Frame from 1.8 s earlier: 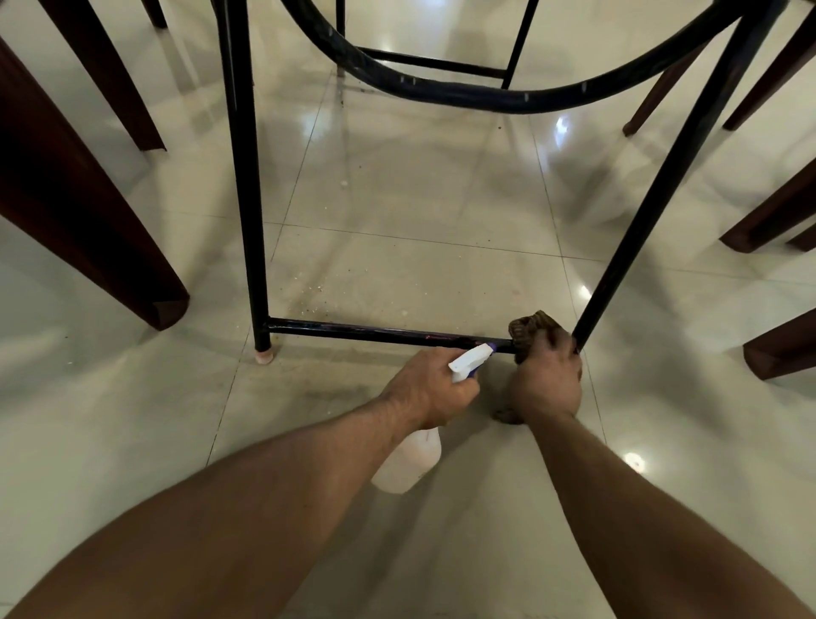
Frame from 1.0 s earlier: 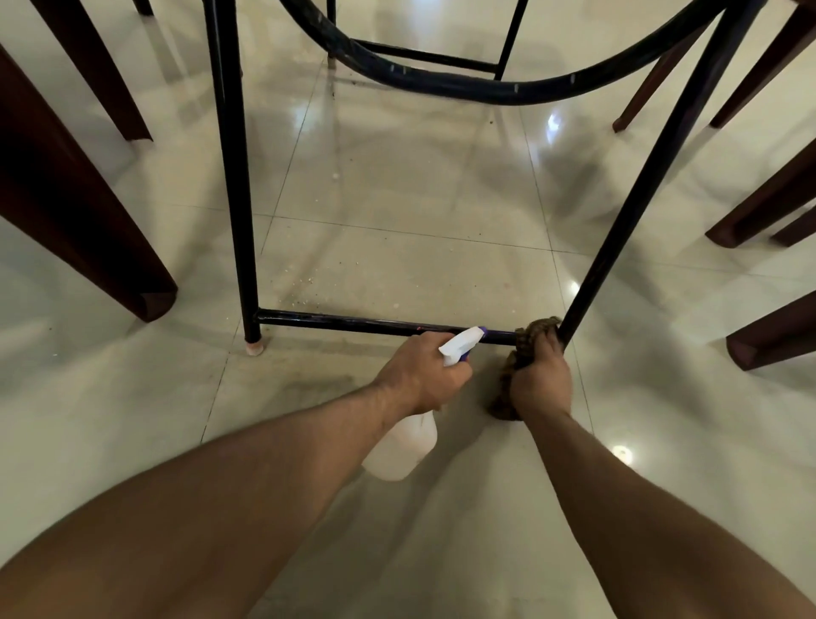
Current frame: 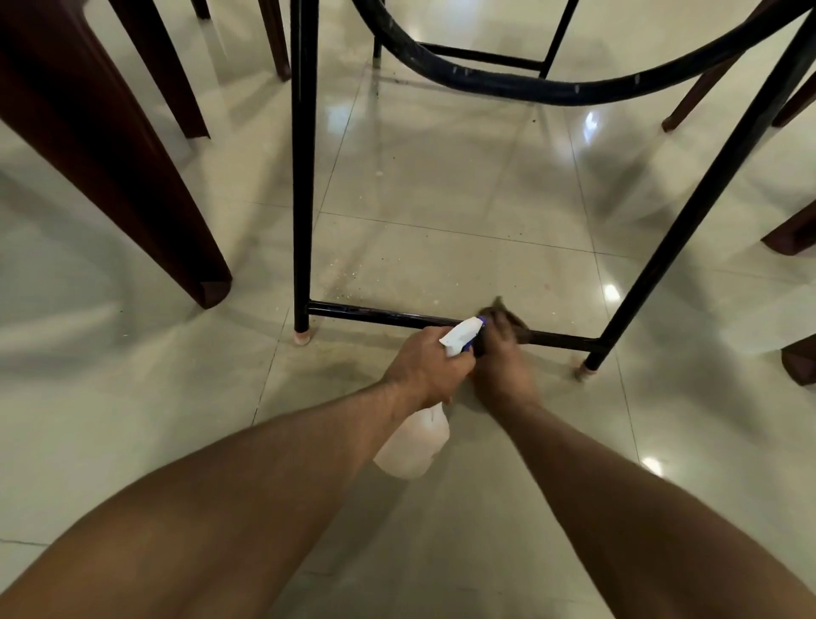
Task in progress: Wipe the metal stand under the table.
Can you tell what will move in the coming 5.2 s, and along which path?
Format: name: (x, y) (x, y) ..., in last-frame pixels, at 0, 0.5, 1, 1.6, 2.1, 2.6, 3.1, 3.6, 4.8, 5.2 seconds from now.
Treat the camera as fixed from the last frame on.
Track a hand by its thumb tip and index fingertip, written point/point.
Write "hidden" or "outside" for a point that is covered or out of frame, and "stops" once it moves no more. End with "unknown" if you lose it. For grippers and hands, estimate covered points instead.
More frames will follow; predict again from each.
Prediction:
white spray bottle: (425, 419) (372, 421) (323, 407) (249, 391) (216, 396) (226, 388) (380, 393) (535, 443) (537, 400) (540, 402)
brown checked cloth: (505, 323) (471, 322) (380, 303) (339, 302) (357, 305) (318, 328) (468, 357) (648, 341) (615, 355) (638, 321)
left hand: (463, 356)/(460, 365) (407, 357)/(409, 361) (354, 337)/(356, 343) (282, 326)/(281, 333) (237, 326)/(241, 333) (251, 314)/(256, 325) (419, 332)/(415, 344) (579, 388)/(576, 394) (576, 349)/(565, 353) (579, 349)/(572, 356)
right hand: (467, 359)/(466, 326) (462, 356)/(464, 315) (364, 357)/(361, 308) (316, 342)/(312, 294) (337, 321)/(362, 300) (270, 368)/(268, 346) (458, 369)/(473, 356) (620, 351)/(625, 364) (600, 361)/(614, 353) (617, 340)/(630, 326)

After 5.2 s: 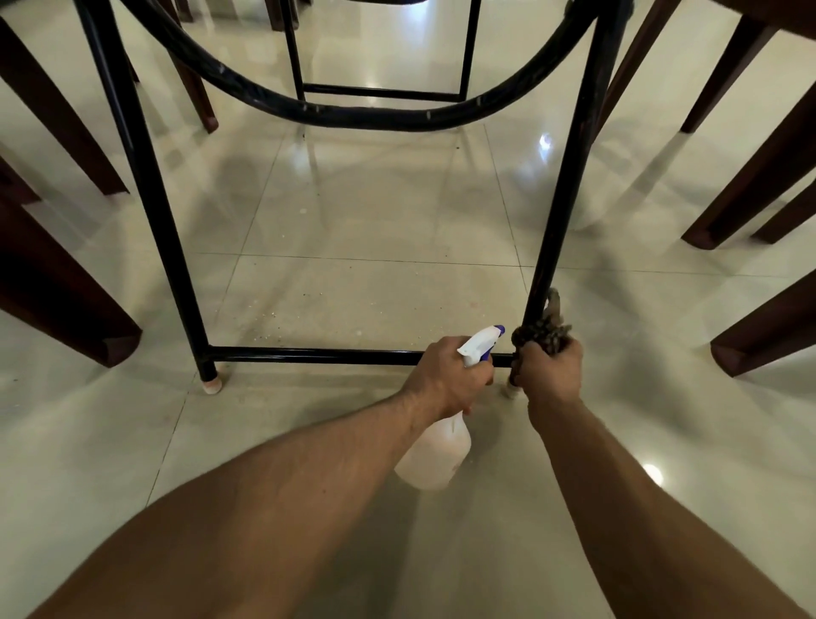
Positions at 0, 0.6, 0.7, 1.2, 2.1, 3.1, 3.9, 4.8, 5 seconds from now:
white spray bottle: (445, 429) (468, 421) (474, 420) (485, 359) (536, 246) (498, 179) (480, 166) (473, 231) (456, 243)
brown checked cloth: (542, 332) (537, 298) (542, 264) (556, 208) (612, 101) outside (578, 25) (553, 165) (591, 64)
left hand: (478, 368)/(475, 376) (502, 347)/(500, 358) (509, 344)/(502, 359) (538, 254)/(514, 283) (594, 106)/(582, 124) (534, 18)/(531, 10) (519, 0)/outside (522, 96)/(519, 93) (508, 117)/(505, 98)
right hand: (523, 354)/(538, 338) (564, 315)/(532, 296) (575, 310)/(533, 273) (591, 252)/(549, 213) (596, 133)/(577, 112) outside (601, 71)/outside (562, 173)/(565, 104) (594, 119)/(628, 21)

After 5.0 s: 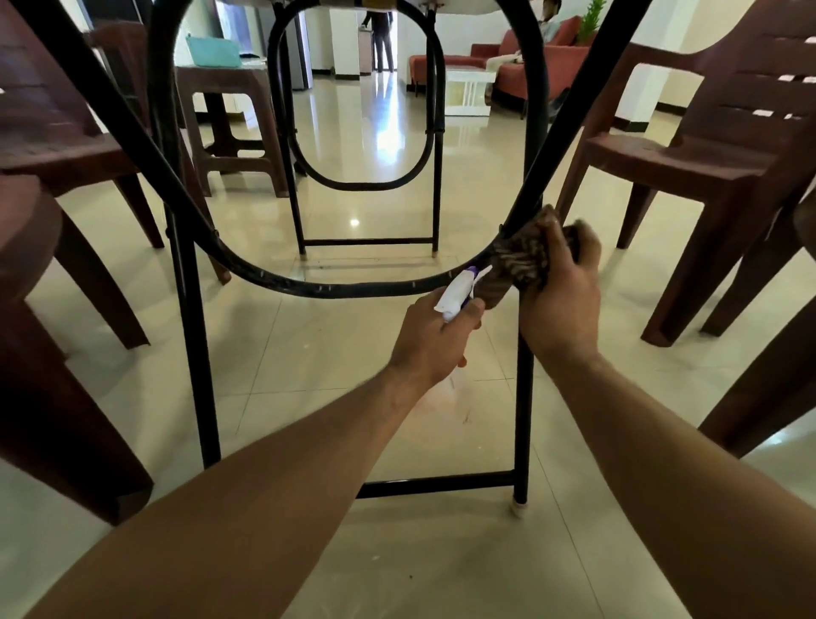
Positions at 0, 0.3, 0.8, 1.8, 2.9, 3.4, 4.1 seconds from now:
white spray bottle: (446, 387) (448, 384) (446, 388) (433, 430) (447, 488) (454, 497) (456, 496)
brown checked cloth: (523, 258) (532, 262) (517, 262) (503, 353) (512, 442) (518, 488) (495, 463)
left hand: (472, 297)/(468, 280) (476, 298)/(474, 284) (473, 294)/(468, 276) (476, 346)/(469, 360) (479, 407)/(477, 419) (481, 416)/(479, 428) (483, 413)/(480, 431)
right hand: (533, 290)/(540, 234) (553, 272)/(533, 253) (538, 257)/(533, 213) (514, 354)/(511, 313) (523, 450)/(506, 422) (537, 491)/(515, 476) (508, 481)/(505, 434)

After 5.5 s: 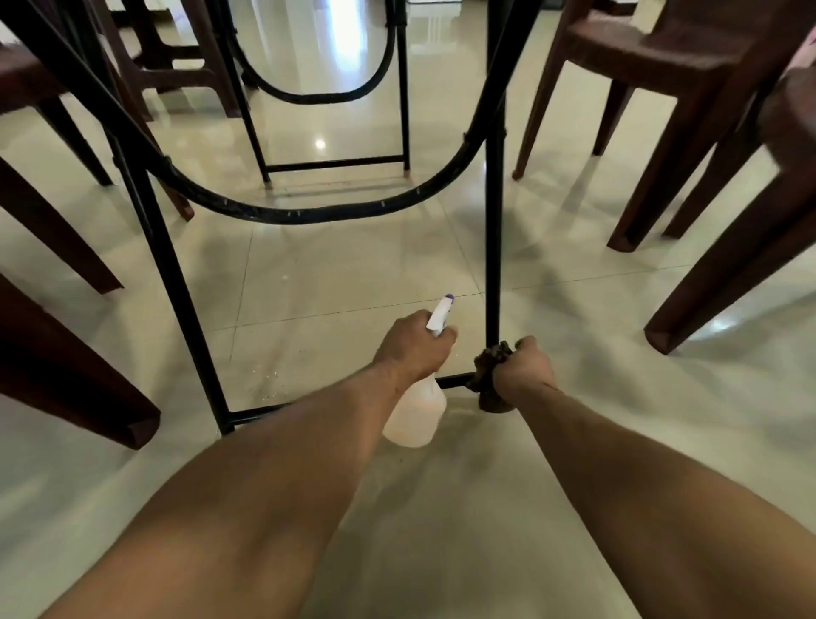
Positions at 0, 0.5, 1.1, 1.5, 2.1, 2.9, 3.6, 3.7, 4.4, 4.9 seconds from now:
white spray bottle: (422, 391) (475, 432) hidden hidden hidden outside outside outside outside outside
brown checked cloth: (491, 376) (527, 378) hidden hidden hidden outside outside outside outside outside
left hand: (451, 325)/(439, 340) (536, 312)/(505, 352) unknown
right hand: (503, 368)/(514, 357) (524, 342)/(522, 347) unknown

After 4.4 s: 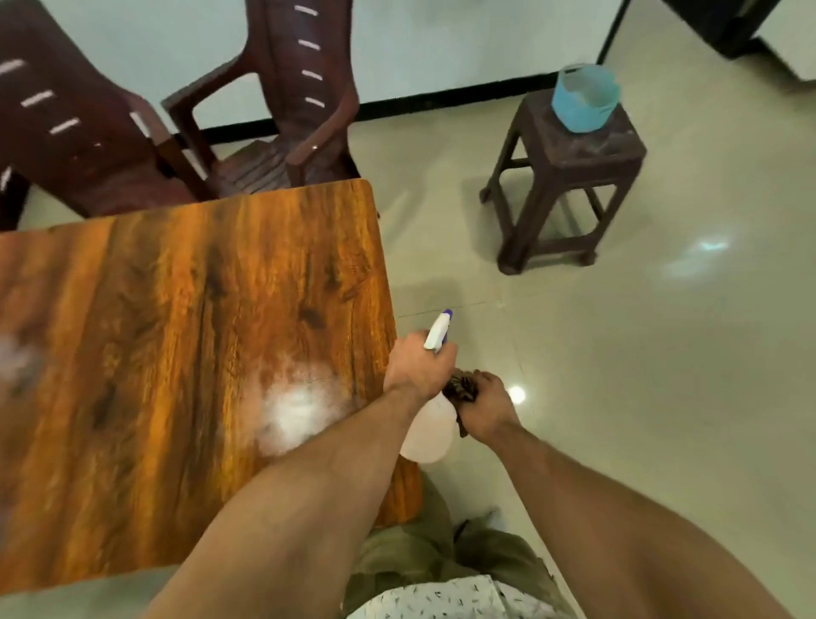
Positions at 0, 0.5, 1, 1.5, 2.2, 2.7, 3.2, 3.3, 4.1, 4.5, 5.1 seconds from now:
white spray bottle: (432, 410) (456, 389) (487, 406) (426, 435) (387, 449) (360, 456) (358, 453) (357, 452) (375, 462) (372, 461) (354, 464)
brown checked cloth: (460, 391) (458, 337) (439, 373) (386, 420) (353, 433) (317, 433) (319, 484) (329, 432) (308, 440) (313, 437) hidden
left hand: (446, 347)/(439, 359) (440, 335)/(440, 337) (451, 379)/(437, 384) (409, 428)/(398, 429) (364, 442)/(360, 440) (325, 451)/(331, 446) (325, 452)/(331, 451) (326, 453)/(328, 450) (346, 458)/(349, 457) (340, 465)/(343, 461) (325, 476)/(326, 471)
right hand: (448, 395)/(458, 388) (461, 338)/(456, 340) (435, 370)/(434, 375) (393, 432)/(386, 432) (355, 444)/(353, 443) (312, 441)/(304, 446) (326, 441)/(317, 457) (324, 438)/(312, 451) (335, 443)/(315, 452) (319, 449)/(309, 442) (301, 453)/(277, 463)

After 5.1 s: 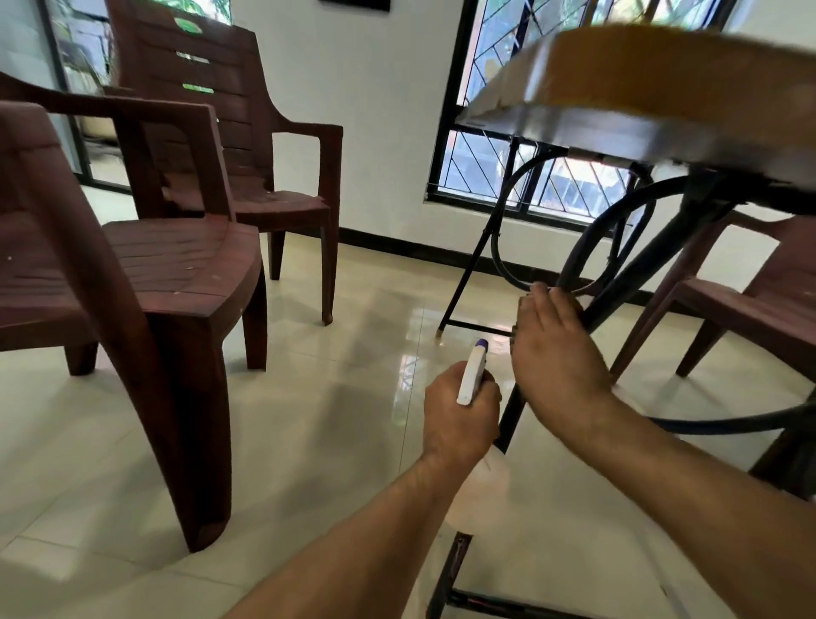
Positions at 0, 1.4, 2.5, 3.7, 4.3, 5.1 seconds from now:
white spray bottle: (481, 466) (491, 479) (435, 538) (404, 555) (406, 559) (407, 568)
brown checked cloth: hidden (545, 340) (496, 411) (458, 522) (446, 561) (436, 570)
left hand: (481, 386)/(486, 397) (495, 395)/(501, 404) (458, 454)/(459, 462) (427, 479)/(430, 486) (432, 486)/(432, 492) (435, 498)/(436, 503)
right hand: (540, 336)/(535, 291) (625, 379)/(568, 326) (514, 428)/(515, 366) (448, 509)/(460, 473) (463, 542)/(448, 502) (450, 590)/(443, 530)

